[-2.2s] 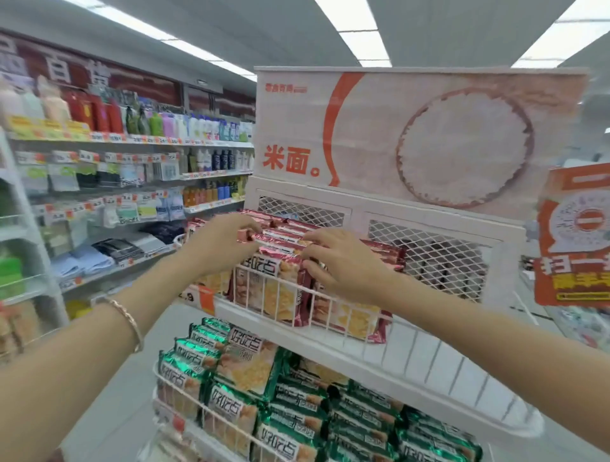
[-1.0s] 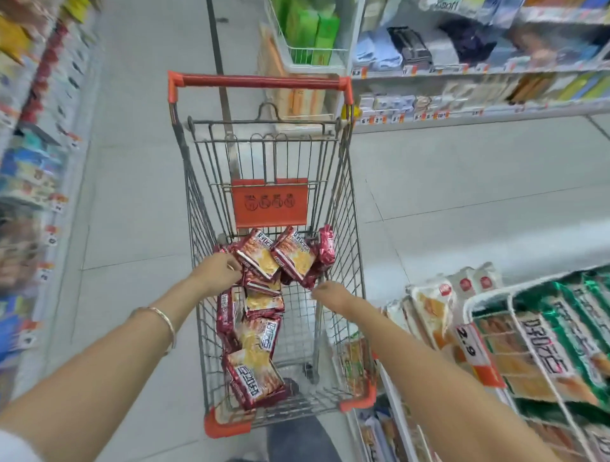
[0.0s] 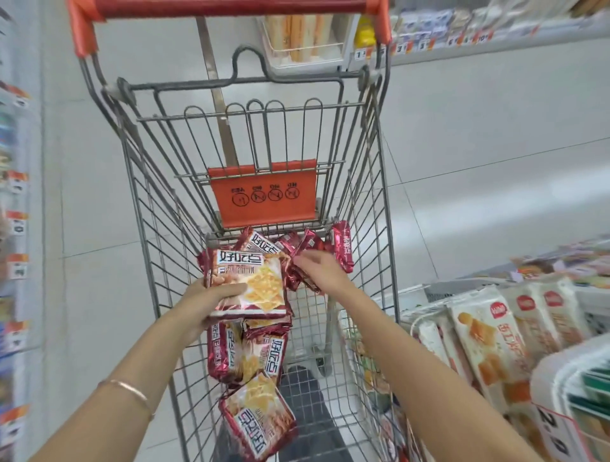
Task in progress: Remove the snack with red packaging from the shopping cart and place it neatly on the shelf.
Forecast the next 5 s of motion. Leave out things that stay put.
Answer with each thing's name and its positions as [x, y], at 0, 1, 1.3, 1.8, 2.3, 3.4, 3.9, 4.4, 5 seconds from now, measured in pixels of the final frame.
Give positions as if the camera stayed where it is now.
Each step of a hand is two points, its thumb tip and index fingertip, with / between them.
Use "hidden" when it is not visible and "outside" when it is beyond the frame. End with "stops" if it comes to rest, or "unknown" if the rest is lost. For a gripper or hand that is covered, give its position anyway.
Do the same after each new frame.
red biscuit packet: [249, 283] [237, 269] [276, 318] outside hidden hidden hidden hidden hidden
red biscuit packet: [307, 255] [307, 263] [318, 377] hidden hidden hidden hidden hidden hidden
left hand: [251, 295]/[242, 285] [206, 265]/[195, 265] [205, 390]/[231, 325] unknown
right hand: [292, 263]/[295, 262] [339, 235]/[318, 270] [388, 301]/[321, 378] unknown

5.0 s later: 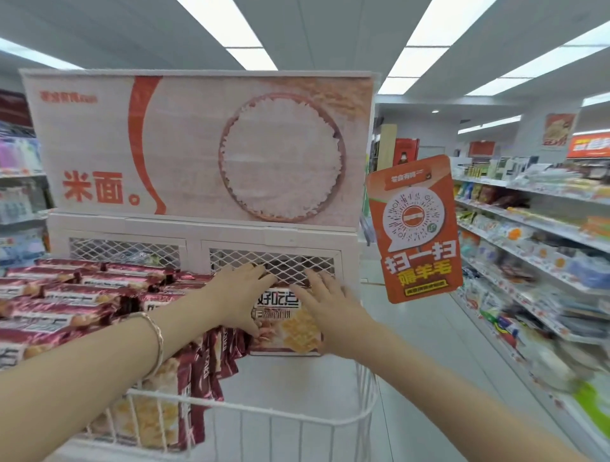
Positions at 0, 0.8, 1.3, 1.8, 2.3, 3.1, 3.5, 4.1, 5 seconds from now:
red biscuit packet: [286, 321] [279, 324] [219, 371] stops
left hand: [262, 333]/[275, 279] [250, 289]/[244, 269] outside unknown
right hand: [321, 342]/[293, 285] [296, 327]/[285, 307] outside outside outside outside outside outside unknown

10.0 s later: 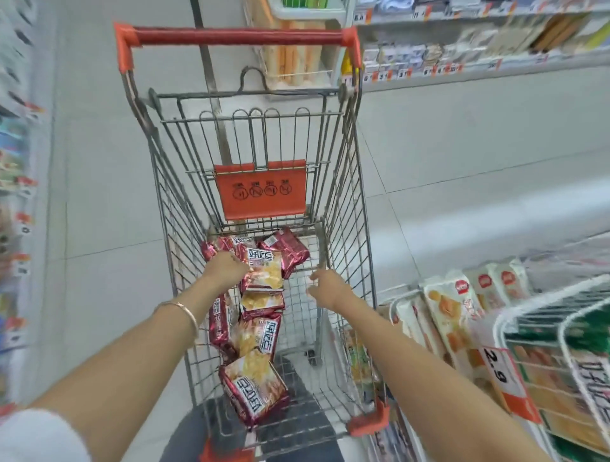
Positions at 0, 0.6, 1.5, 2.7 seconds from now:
red biscuit packet: [260, 269] [267, 258] [231, 234] hidden
left hand: [244, 268]/[241, 274] [273, 256]/[254, 261] [236, 232]/[209, 220] unknown
right hand: [310, 290]/[311, 280] [319, 286]/[318, 285] [314, 241]/[286, 254] unknown

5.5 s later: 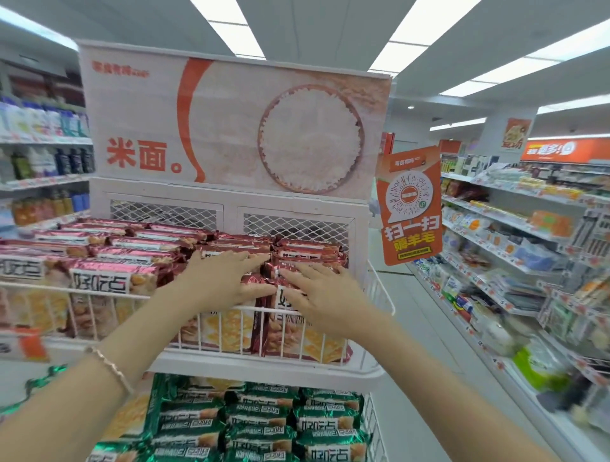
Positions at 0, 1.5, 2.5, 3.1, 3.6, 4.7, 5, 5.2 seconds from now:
red biscuit packet: [305, 322] hidden hidden hidden hidden [279, 323] stops
red biscuit packet: hidden hidden outside outside outside outside [163, 199] [189, 196]
red biscuit packet: outside outside outside outside outside outside [149, 189] [185, 188]
right hand: [287, 287]/[282, 265] outside outside outside outside outside/[28, 248] [164, 210]/[166, 212] [194, 209]/[220, 176]

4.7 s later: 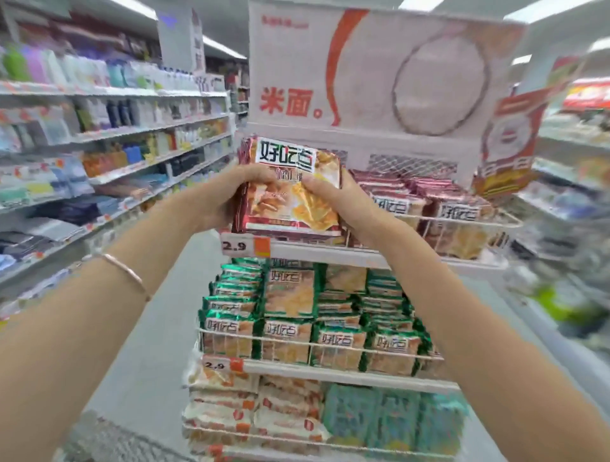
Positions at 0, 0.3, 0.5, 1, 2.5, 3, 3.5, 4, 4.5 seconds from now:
red biscuit packet: [281, 192] [365, 137] [351, 137] [314, 157] hidden hidden hidden hidden hidden
red biscuit packet: [292, 189] [378, 127] [361, 130] [322, 144] hidden hidden hidden hidden hidden
left hand: [285, 186]/[283, 188] [365, 123]/[361, 117] [349, 127]/[349, 108] [318, 141]/[311, 143] outside outside outside outside outside
right hand: [292, 179]/[304, 169] [384, 144]/[384, 145] [372, 146]/[381, 120] [324, 156]/[347, 130] outside outside outside outside outside

